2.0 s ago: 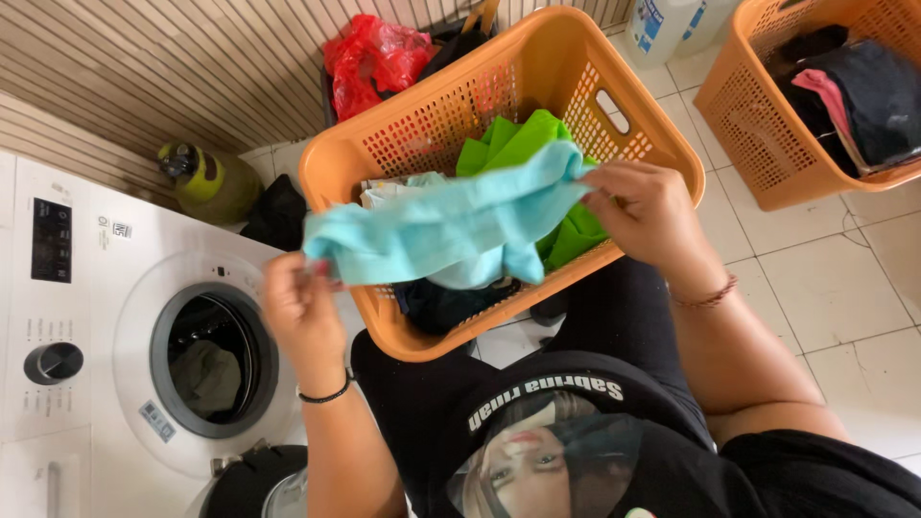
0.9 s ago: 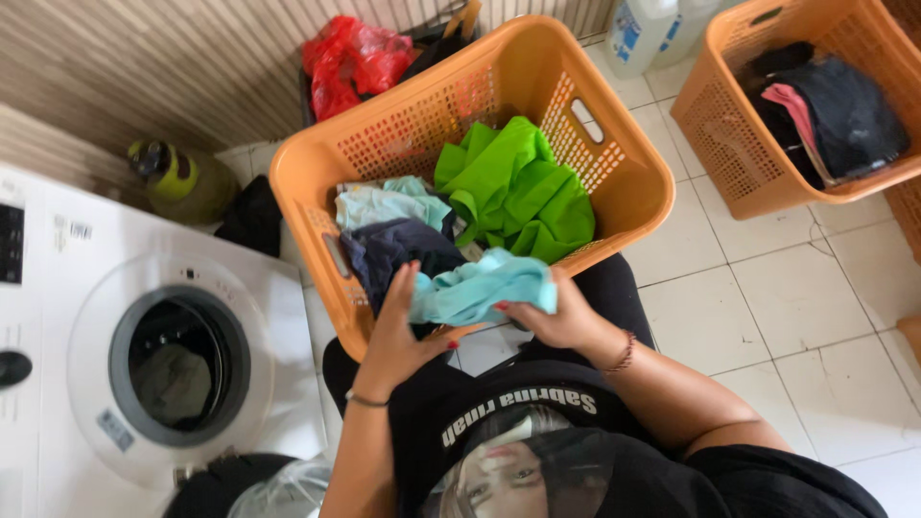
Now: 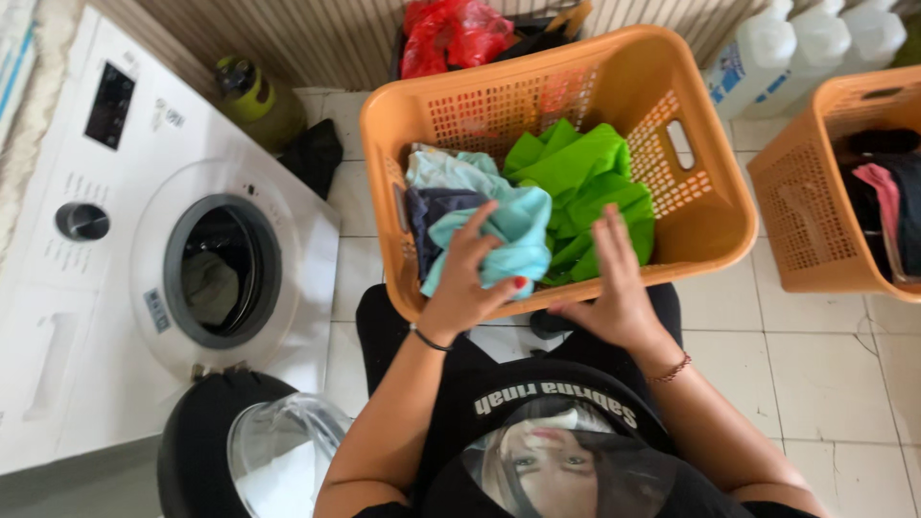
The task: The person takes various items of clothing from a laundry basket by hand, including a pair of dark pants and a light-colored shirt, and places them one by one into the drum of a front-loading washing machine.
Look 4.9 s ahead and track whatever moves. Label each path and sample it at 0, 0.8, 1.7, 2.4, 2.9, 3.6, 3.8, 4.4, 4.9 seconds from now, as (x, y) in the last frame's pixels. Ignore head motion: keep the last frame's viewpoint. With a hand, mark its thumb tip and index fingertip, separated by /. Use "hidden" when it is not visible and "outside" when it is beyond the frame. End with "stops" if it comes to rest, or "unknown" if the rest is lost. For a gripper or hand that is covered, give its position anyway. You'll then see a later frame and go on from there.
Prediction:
turquoise garment: (499, 242) (363, 251) (215, 295) stops
dark teal garment: (471, 281) (471, 281) (471, 281) (487, 288) (499, 249) (429, 239) (439, 246) (465, 294) (546, 249)
slate purple garment: (436, 216) (436, 216) (436, 216) (456, 233) (515, 196) (646, 194) (633, 193) (512, 216) (512, 216)
left hand: (521, 284)/(506, 243) (410, 280)/(389, 245) (252, 278)/(256, 276) (471, 284)/(458, 247) (469, 275)/(435, 220) (384, 226)/(388, 226) (397, 228)/(399, 224) (423, 255)/(437, 246) (459, 269)/(455, 233)
right hand: (555, 306)/(599, 227) (475, 286)/(463, 252) (456, 325)/(444, 311) (494, 263)/(489, 233) (530, 238)/(521, 227) (653, 201)/(650, 203) (626, 212)/(625, 213) (498, 299)/(503, 239) (647, 201)/(646, 198)

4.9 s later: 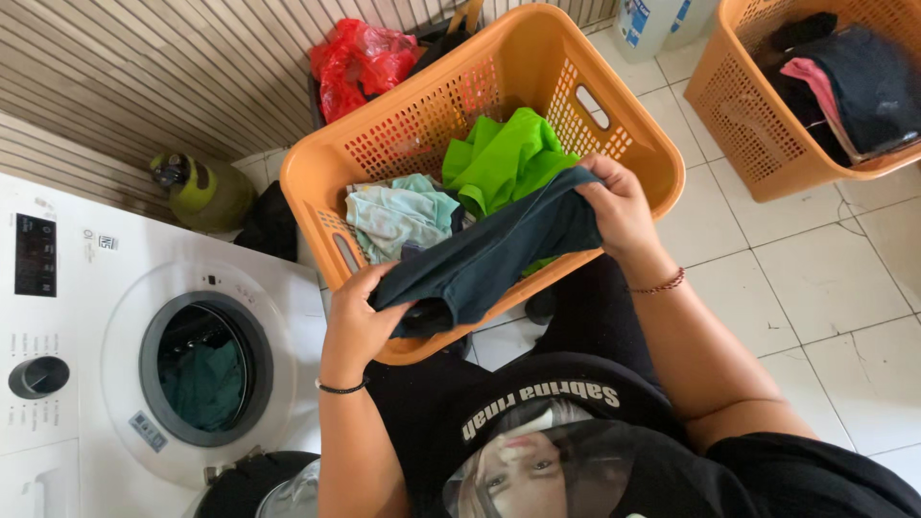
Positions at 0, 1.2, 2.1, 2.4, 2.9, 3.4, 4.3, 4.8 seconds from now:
dark teal garment: (489, 256) (481, 282) (458, 256) (448, 267) (483, 266) (521, 244) (406, 285) (301, 354)
left hand: (413, 297)/(400, 264) (444, 285)/(441, 290) (350, 290)/(346, 279) (327, 289)/(332, 283) (481, 312)/(441, 241) (466, 293)/(466, 259) (386, 315)/(386, 294) (294, 364)/(297, 356)
right hand: (575, 182)/(572, 180) (538, 228)/(523, 219) (571, 221)/(557, 216) (559, 235)/(541, 224) (505, 277)/(504, 261) (571, 221)/(570, 192) (462, 279)/(446, 238) (471, 289)/(453, 273)

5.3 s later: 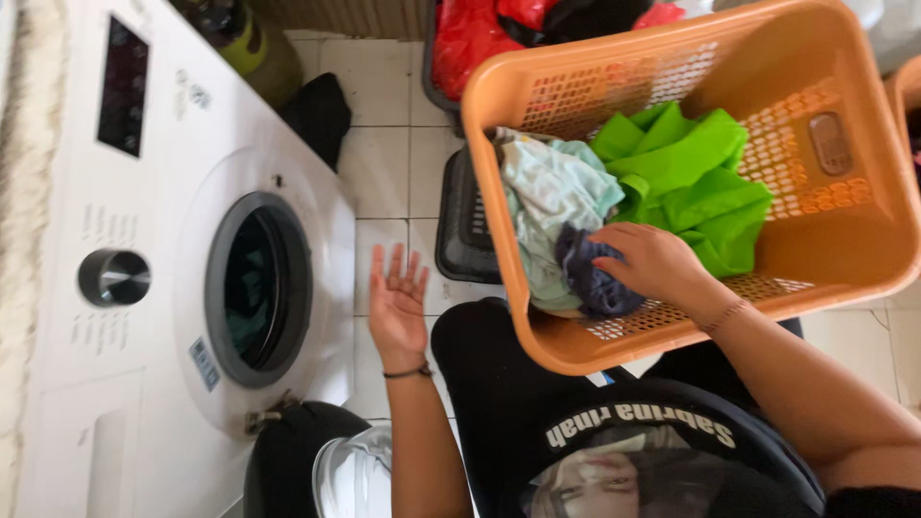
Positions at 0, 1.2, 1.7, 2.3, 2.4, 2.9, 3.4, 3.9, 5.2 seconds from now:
slate purple garment: (597, 273) outside outside outside outside outside outside outside outside
left hand: (374, 275)/(378, 247) (638, 278)/(643, 250) (603, 256)/(630, 231) (582, 256)/(574, 244) (580, 248)/(579, 240) (647, 276)/(626, 241) (608, 281)/(623, 265) (582, 257)/(598, 234) (653, 314)/(643, 232)
right hand: (596, 265)/(591, 240) (818, 270)/(815, 279) (837, 260)/(836, 250) outside (832, 224)/(914, 178) (683, 277)/(677, 273) (774, 289)/(779, 280) (801, 291)/(805, 272) (778, 310)/(762, 292)

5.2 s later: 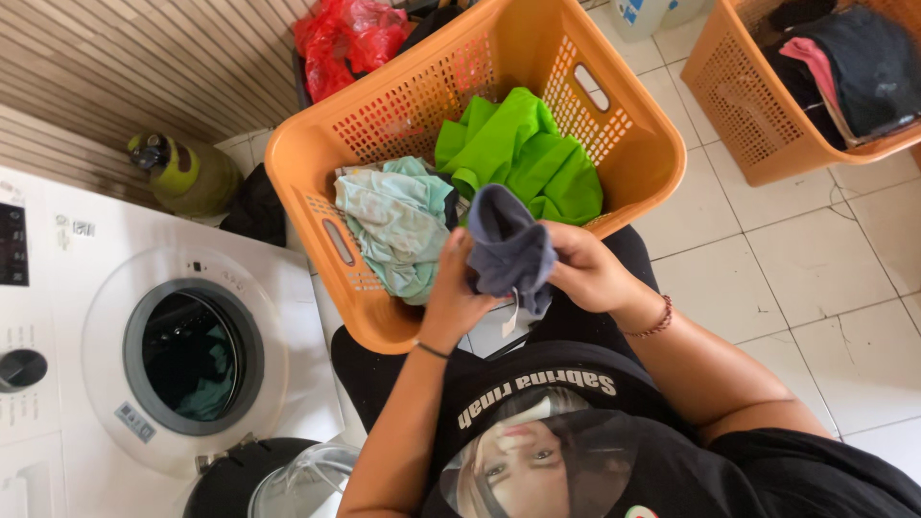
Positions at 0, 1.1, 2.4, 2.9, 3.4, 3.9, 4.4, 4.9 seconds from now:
slate purple garment: (508, 248) (480, 246) hidden hidden hidden hidden hidden hidden
pale blue garment with yellow stripe: (391, 223) (391, 223) (391, 223) (423, 221) (490, 230) (503, 256) (522, 284) (519, 269)
left hand: (507, 299)/(471, 234) (455, 322)/(428, 262) (353, 310)/(320, 280) (438, 292)/(421, 258) (423, 273)/(387, 238) (425, 249)/(436, 244) (482, 288)/(486, 275) (494, 306)/(492, 293)
right hand: (531, 265)/(517, 255) (505, 265)/(496, 251) (451, 276)/(444, 254) (462, 253)/(462, 246) (543, 202)/(532, 205) (598, 244)/(591, 245) (517, 271)/(505, 256) (507, 303)/(479, 275)

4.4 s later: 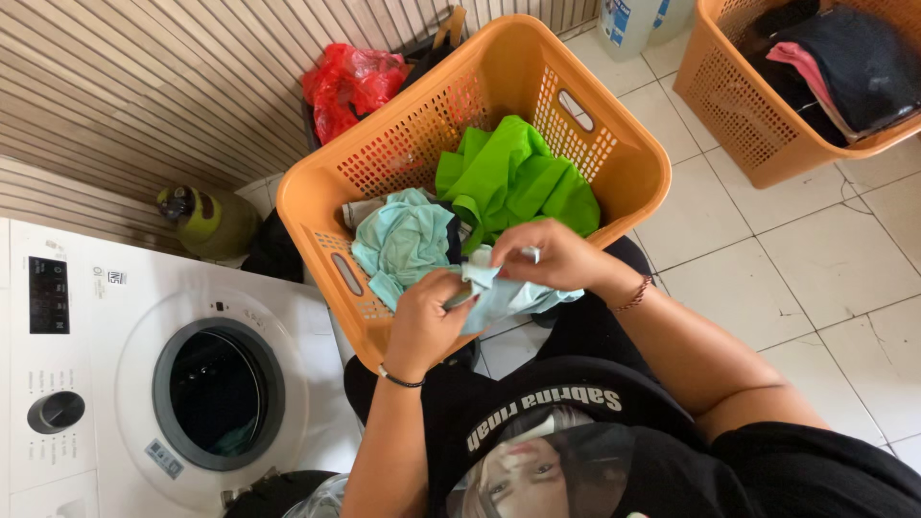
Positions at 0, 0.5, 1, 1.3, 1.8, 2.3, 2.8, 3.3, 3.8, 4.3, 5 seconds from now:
pale blue garment with yellow stripe: (507, 289) (500, 275) (449, 289) (454, 257) (453, 266) (457, 279) (496, 272) (494, 261) (494, 278) (326, 314) (358, 380)
left hand: (471, 296)/(473, 283) (483, 312)/(479, 299) (375, 289)/(376, 277) (397, 299)/(383, 283) (360, 289)/(359, 275) (399, 299)/(402, 280) (485, 310)/(442, 249) (436, 287)/(435, 274) (488, 335)/(435, 270) (355, 334)/(340, 324) (353, 377)/(358, 369)
right hand: (503, 278)/(491, 264) (493, 308)/(464, 282) (518, 286)/(509, 263) (540, 177)/(528, 162) (548, 210)/(534, 190) (510, 247)/(499, 224) (520, 270)/(504, 244) (568, 241)/(556, 207) (540, 282)/(529, 265) (442, 367)/(419, 333) (476, 372)/(458, 341)

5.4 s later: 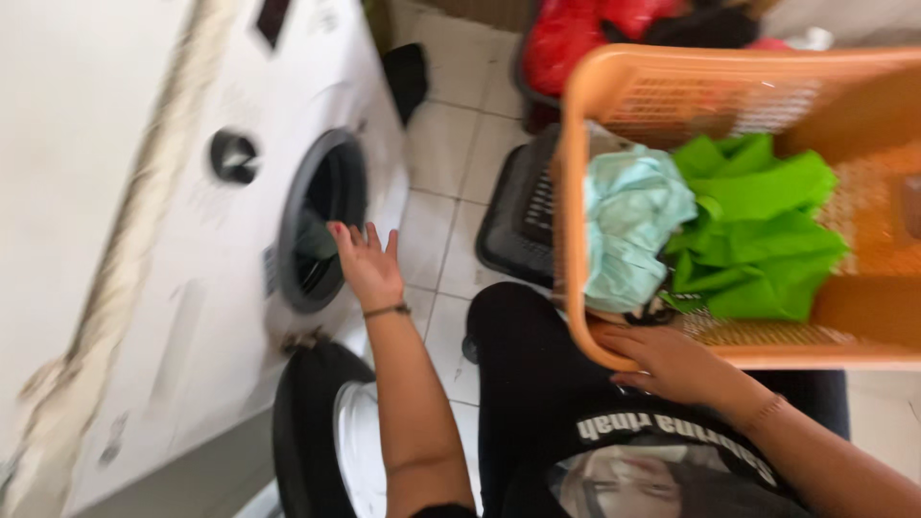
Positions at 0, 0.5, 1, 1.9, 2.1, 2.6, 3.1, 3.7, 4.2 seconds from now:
mint green garment: (633, 223) (633, 223) (633, 223) (647, 237) (725, 246) (802, 281) outside (814, 299) outside
left hand: (338, 229)/(335, 218) (593, 285)/(581, 228) (545, 264)/(544, 209) (549, 252)/(565, 205) (661, 275)/(649, 237) (696, 268)/(691, 262) (736, 298)/(765, 279) (737, 274)/(707, 269) (795, 327)/(782, 284)
right hand: (615, 380)/(597, 331) (641, 379)/(626, 338) (632, 362)/(613, 326) (700, 221)/(698, 239) (782, 232)/(783, 241) outside/(915, 316) outside (896, 314)/(891, 289) outside

